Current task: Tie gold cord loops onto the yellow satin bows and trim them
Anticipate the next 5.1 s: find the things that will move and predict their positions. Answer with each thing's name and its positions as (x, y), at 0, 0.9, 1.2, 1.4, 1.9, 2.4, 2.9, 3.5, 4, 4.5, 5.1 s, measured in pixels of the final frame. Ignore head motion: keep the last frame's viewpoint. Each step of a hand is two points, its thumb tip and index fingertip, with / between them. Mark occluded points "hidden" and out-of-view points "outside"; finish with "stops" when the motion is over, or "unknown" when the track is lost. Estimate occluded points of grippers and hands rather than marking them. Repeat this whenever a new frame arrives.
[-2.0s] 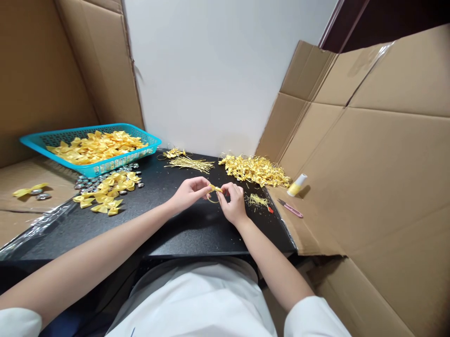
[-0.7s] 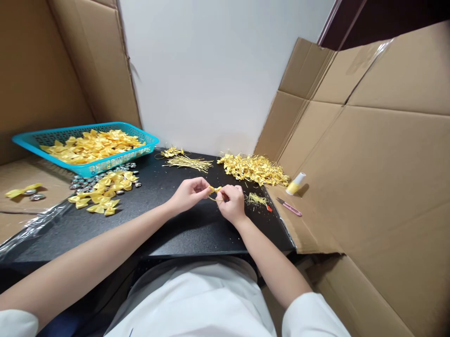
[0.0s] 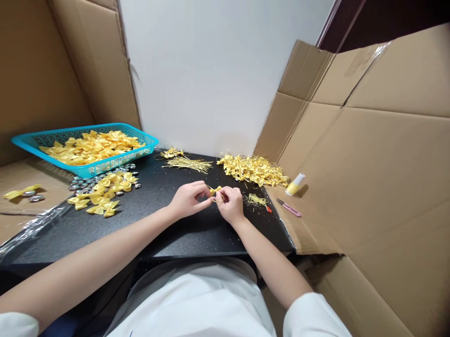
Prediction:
pink thread snips: (290, 208) (290, 208) (290, 208) (290, 208) (290, 208) (290, 208) (286, 204) (228, 171) (224, 177) (224, 181) (224, 182)
left hand: (211, 198)/(206, 199) (209, 193)/(204, 197) (210, 191)/(205, 198) (212, 192)/(208, 201) (217, 197)/(212, 203) (218, 198)/(217, 202) (219, 200)/(218, 207) (215, 185)/(216, 190) stops
right hand: (217, 192)/(219, 200) (216, 195)/(218, 202) (217, 195)/(217, 200) (217, 193)/(217, 200) (217, 191)/(218, 196) (251, 196)/(250, 198) (287, 204)/(289, 208) (227, 184)/(227, 186) (224, 188)/(224, 188) stops

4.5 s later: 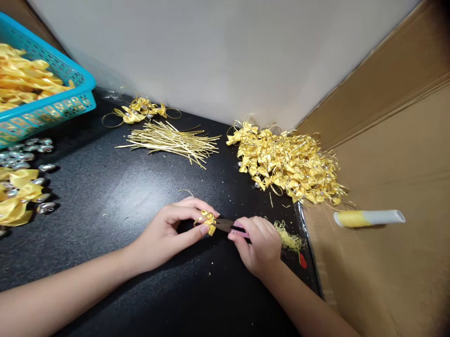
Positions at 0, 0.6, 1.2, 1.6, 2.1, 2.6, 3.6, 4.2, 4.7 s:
yellow satin bow with bell and gold loop: (209, 222) (209, 222) (213, 217) (219, 228) (221, 229) (221, 229) (219, 215) stops
pink thread snips: (233, 227) (232, 227) (246, 225) (246, 225) (244, 235) (241, 240) (234, 226) stops
left hand: (210, 227)/(213, 232) (211, 228)/(213, 232) (209, 224)/(212, 229) (212, 229)/(217, 230) (213, 241)/(212, 243) (220, 232)/(216, 246) (218, 224)/(225, 230) stops
right hand: (231, 232)/(234, 226) (231, 231)/(230, 224) (247, 229)/(240, 227) (247, 229)/(238, 228) (224, 232)/(222, 234) (225, 233)/(224, 236) (232, 229)/(231, 222) stops

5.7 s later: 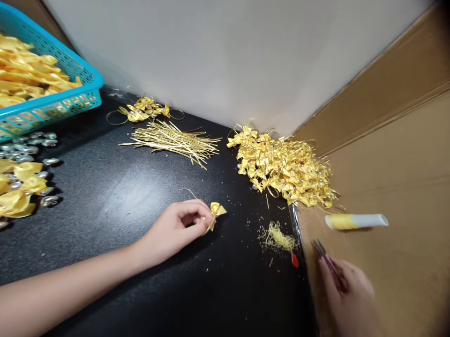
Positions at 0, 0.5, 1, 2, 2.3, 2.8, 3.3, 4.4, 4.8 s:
yellow satin bow with bell and gold loop: (215, 213) (213, 224) (216, 223) (215, 226) (215, 224) (216, 232) (214, 226) (215, 218) (218, 219)
left hand: (213, 220)/(212, 229) (217, 234)/(210, 233) (212, 222)/(215, 224) (210, 224)/(211, 223) (208, 229)/(209, 226) (211, 233)/(213, 229) (213, 228)/(214, 212) (211, 230)/(210, 227) (210, 224)/(213, 227)
right hand: (321, 263)/(323, 260) (220, 242)/(211, 225) (228, 220)/(222, 222) (225, 222)/(224, 230) (222, 230)/(222, 223) (226, 241)/(216, 252) (225, 225)/(221, 235) (219, 228)/(218, 232) (219, 228)/(220, 232)

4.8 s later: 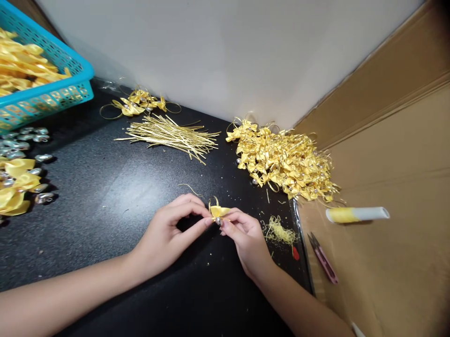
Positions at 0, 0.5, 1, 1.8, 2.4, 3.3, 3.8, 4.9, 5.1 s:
yellow satin bow with bell and gold loop: (218, 214) (215, 227) (215, 223) (219, 220) (217, 222) (216, 221) (217, 220) (220, 220) (311, 170)
left hand: (210, 220)/(213, 222) (211, 226)/(214, 230) (210, 216)/(212, 211) (212, 217)/(210, 213) (210, 236)/(209, 239) (210, 225)/(217, 225) (210, 224)/(209, 227) (209, 219)/(208, 229) (208, 222)/(205, 231)
right hand: (219, 223)/(220, 227) (223, 222)/(217, 224) (223, 218)/(218, 223) (227, 215)/(221, 221) (226, 216)/(221, 218) (224, 218)/(218, 219) (224, 217)/(219, 219) (227, 214)/(225, 220) (320, 175)/(313, 165)

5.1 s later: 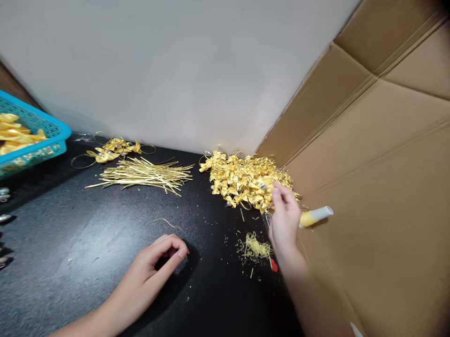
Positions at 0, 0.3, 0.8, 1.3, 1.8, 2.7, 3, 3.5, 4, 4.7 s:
thin yellow thread: (167, 222) (167, 222) (167, 222) (167, 222) (167, 222) (167, 222) (167, 222) (167, 222) (166, 223) (179, 232)
left hand: (185, 252)/(184, 262) (186, 253)/(185, 264) (184, 256)/(180, 264) (186, 256)/(181, 264) (187, 258)/(183, 266) (185, 258)/(184, 268) (185, 265)/(181, 277) (186, 295)/(184, 301) (183, 284)/(180, 293) (175, 240)/(176, 232)
right hand: (271, 190)/(268, 183) (263, 202)/(265, 191) (270, 179)/(269, 181) (295, 154)/(294, 157) (274, 181)/(274, 171) (262, 207)/(260, 205) (253, 211)/(250, 210) (197, 250)/(194, 246) (170, 229)/(174, 225) (182, 230)/(185, 231)

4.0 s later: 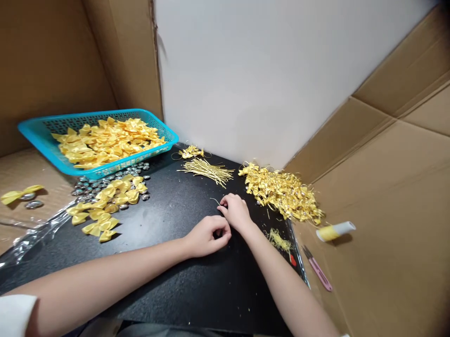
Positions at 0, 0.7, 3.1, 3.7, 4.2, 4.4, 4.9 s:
thin yellow thread: (217, 201) (224, 210) (227, 219) (228, 224) (230, 228) (228, 227) (226, 224)
left hand: (229, 236)/(227, 242) (222, 213)/(222, 210) (226, 217)/(222, 209) (219, 218)/(220, 221) (223, 226)/(223, 227) (226, 226)/(224, 227) (221, 216)/(218, 219)

